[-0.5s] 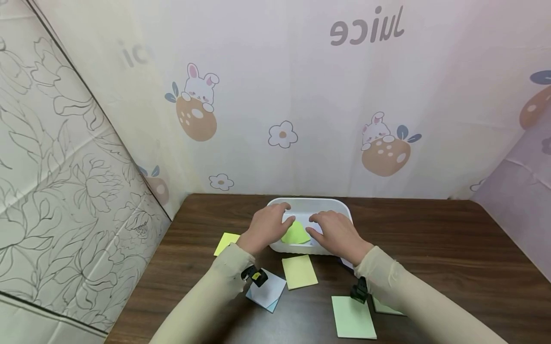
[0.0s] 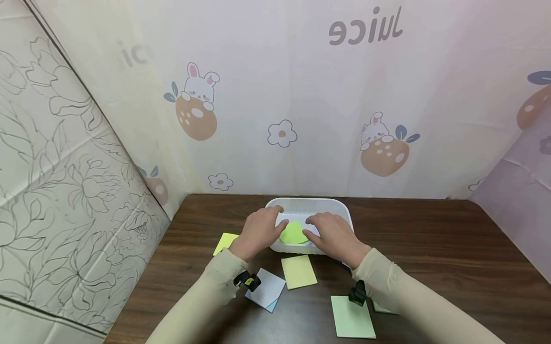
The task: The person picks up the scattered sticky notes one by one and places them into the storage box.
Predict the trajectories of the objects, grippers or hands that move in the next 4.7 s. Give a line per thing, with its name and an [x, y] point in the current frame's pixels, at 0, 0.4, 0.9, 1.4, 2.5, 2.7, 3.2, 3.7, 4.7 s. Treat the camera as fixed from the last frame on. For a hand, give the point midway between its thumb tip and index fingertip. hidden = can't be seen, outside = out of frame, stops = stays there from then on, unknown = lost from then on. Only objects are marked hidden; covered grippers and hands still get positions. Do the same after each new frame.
bright yellow sticky note pad: [226, 242] [226, 242] [226, 242] [226, 242] [226, 242] [236, 248] [234, 248] [235, 245] [236, 230]
left hand: [293, 217] [286, 219] [276, 221] [264, 223] [241, 237] [238, 242] [236, 247] [237, 240] [237, 219]
right hand: [313, 230] [310, 234] [304, 237] [296, 243] [279, 258] stops

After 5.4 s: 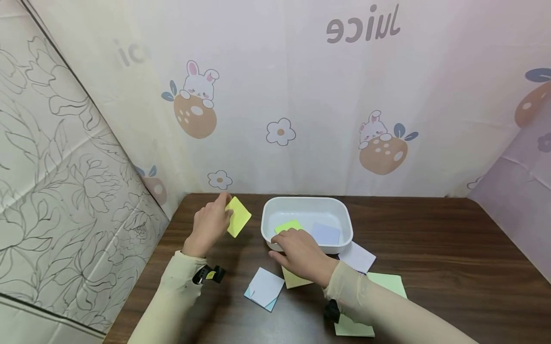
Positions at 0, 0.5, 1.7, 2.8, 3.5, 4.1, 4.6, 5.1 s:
bright yellow sticky note pad: [237, 217] [241, 209] [267, 208] [285, 214] [290, 223] stops
left hand: [239, 207] [244, 200] [268, 199] [290, 208] [296, 217] [297, 213] [295, 214] [297, 208]
right hand: [279, 250] [284, 245] [299, 239] [311, 234] stops

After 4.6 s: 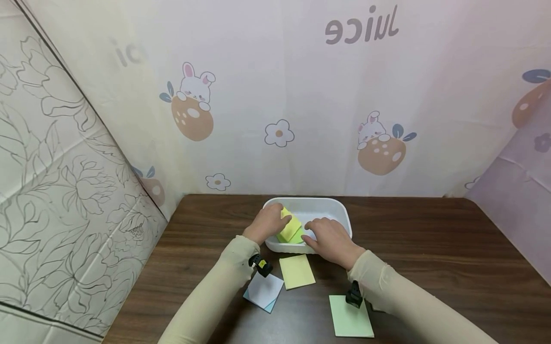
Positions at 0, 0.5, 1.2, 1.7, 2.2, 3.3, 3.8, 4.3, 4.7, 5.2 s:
left hand: [295, 215] [296, 209] [299, 209] [300, 213] [310, 220] [340, 246] [351, 263] [352, 281] [349, 280] [347, 280]
right hand: [313, 235] [314, 232] [315, 230] [322, 230] [332, 231] [366, 232] [367, 246] [370, 260] stops

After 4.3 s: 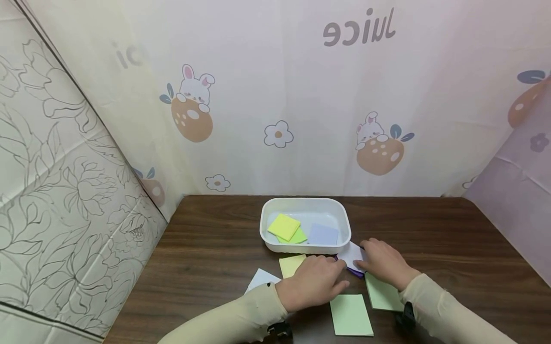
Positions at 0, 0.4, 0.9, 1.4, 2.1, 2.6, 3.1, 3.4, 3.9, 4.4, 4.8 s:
purple sticky note pad with white backing: [352, 258] [352, 258] [353, 258] [354, 258] [363, 255] [370, 245] [370, 239] [367, 236] [366, 234] [360, 230] [356, 229]
left hand: [352, 281] [349, 280] [347, 280] [347, 278] [353, 274] [354, 267] [355, 260] [353, 257] [353, 250] [350, 246] [346, 243]
right hand: [369, 260] [368, 258] [369, 257] [369, 251] [377, 247] [385, 238] [386, 232] [383, 229] [379, 227] [373, 224] [370, 221]

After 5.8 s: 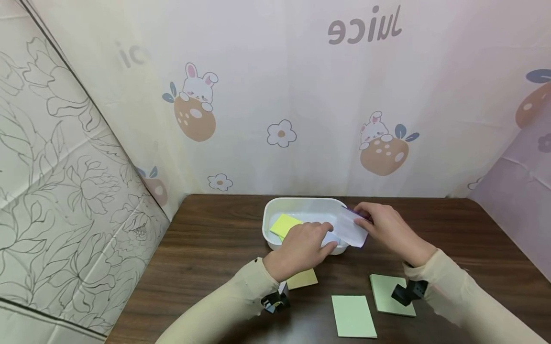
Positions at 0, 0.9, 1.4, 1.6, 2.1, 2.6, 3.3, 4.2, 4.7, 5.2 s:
purple sticky note pad with white backing: [350, 227] [341, 225] [334, 225] [333, 226] [329, 229] stops
left hand: [343, 238] [337, 234] [334, 234] [333, 234] [331, 234] [329, 235] [327, 235] stops
right hand: [363, 219] [354, 217] [348, 218] [345, 218] [340, 223] [337, 226] [336, 222] [335, 223] [333, 225] [332, 231]

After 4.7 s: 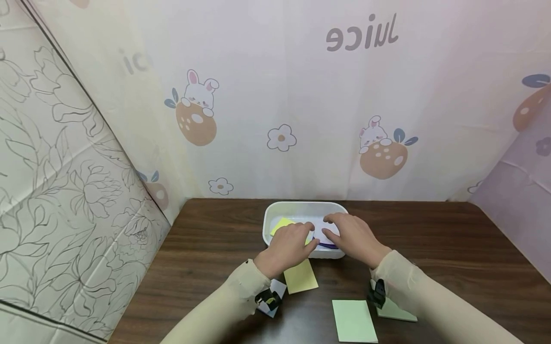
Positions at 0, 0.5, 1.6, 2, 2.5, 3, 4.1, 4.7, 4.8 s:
blue sticky note pad with white backing: [272, 295] [272, 295] [272, 295] [272, 295] [272, 295] [264, 297] [263, 295] [261, 284] [260, 282]
left hand: [324, 237] [323, 236] [302, 249] [295, 254] [289, 270] [280, 290] [278, 282] [276, 270] [275, 268]
right hand: [333, 228] [332, 234] [321, 256] [317, 263] [312, 274] [310, 275] [309, 272] stops

